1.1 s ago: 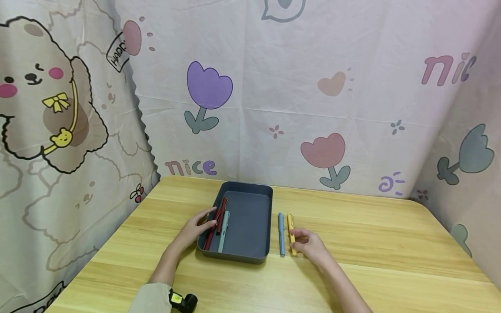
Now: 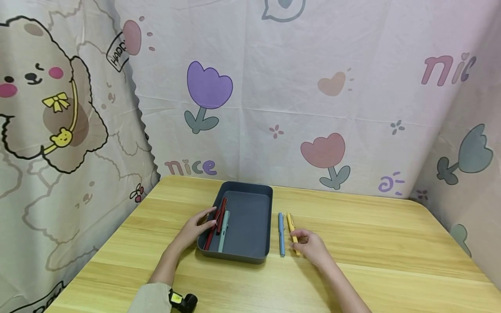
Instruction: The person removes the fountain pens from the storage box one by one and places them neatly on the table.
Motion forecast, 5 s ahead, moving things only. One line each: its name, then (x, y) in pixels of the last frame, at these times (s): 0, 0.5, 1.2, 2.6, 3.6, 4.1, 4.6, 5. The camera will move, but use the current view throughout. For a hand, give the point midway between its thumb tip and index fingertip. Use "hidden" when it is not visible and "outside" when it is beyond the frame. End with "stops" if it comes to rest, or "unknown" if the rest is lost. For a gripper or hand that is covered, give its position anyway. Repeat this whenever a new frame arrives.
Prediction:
right hand: (286, 243) (289, 244) (291, 243) (290, 242) (287, 243) (288, 239) (275, 235) (254, 232)

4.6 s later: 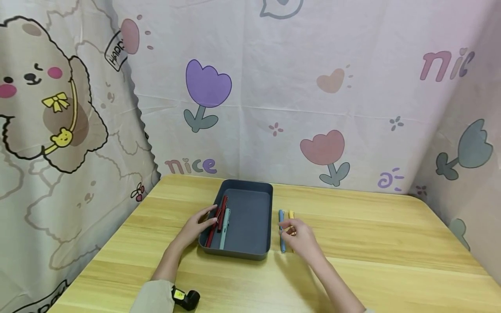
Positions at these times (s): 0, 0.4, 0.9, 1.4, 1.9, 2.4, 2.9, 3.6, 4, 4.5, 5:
right hand: (275, 232) (255, 229) (231, 229) (216, 234) (213, 238) (214, 238) (215, 240) (218, 238) (220, 233) (221, 231) (222, 228)

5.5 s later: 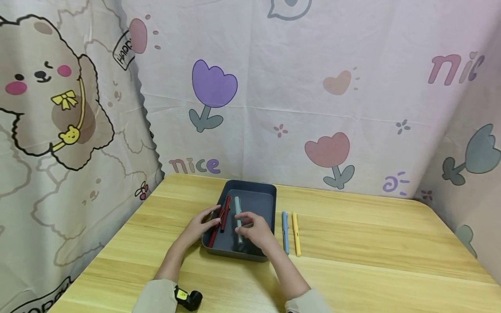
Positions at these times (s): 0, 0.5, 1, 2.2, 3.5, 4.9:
pale green fountain pen: (239, 220) (252, 217) (267, 218) (299, 224) (311, 234) (309, 235)
right hand: (230, 225) (243, 223) (258, 223) (292, 230) (303, 240) (302, 242)

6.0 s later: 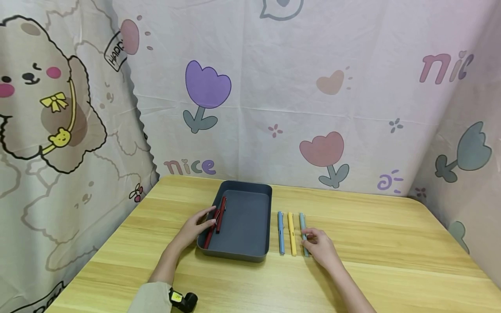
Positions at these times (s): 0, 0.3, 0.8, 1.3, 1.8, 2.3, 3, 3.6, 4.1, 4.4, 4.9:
right hand: (298, 240) (299, 239) (296, 235) (279, 231) (252, 227) (230, 223) (213, 221) (212, 223) (214, 226) (216, 231) (218, 231)

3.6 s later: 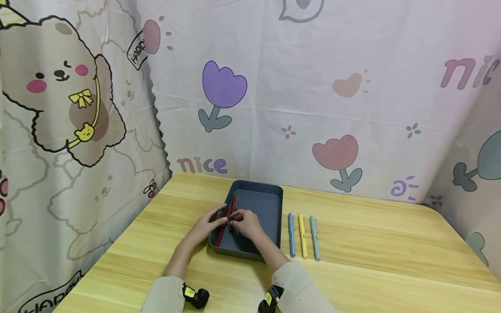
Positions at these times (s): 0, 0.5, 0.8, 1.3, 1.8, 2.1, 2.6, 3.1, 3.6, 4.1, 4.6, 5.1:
dark red fountain pen: (233, 214) (233, 214) (237, 218) (240, 218) (240, 219) (240, 219) (240, 219) (240, 220) (242, 219) (249, 219) (258, 219) (271, 218)
right hand: (224, 222) (225, 225) (227, 229) (230, 230) (230, 229) (231, 228) (229, 227) (229, 227) (232, 227) (241, 227) (250, 228) (264, 229)

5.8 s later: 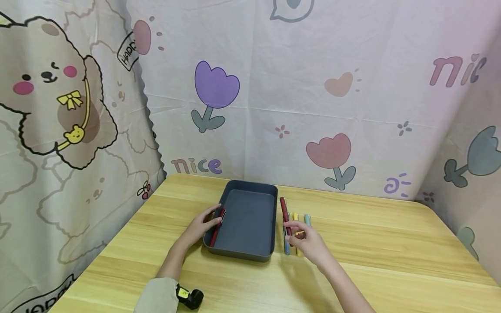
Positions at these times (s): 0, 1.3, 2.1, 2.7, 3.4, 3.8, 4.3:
dark red fountain pen: (287, 222) (324, 230) (325, 235) stops
right hand: (280, 233) (319, 240) (320, 244) (319, 246) stops

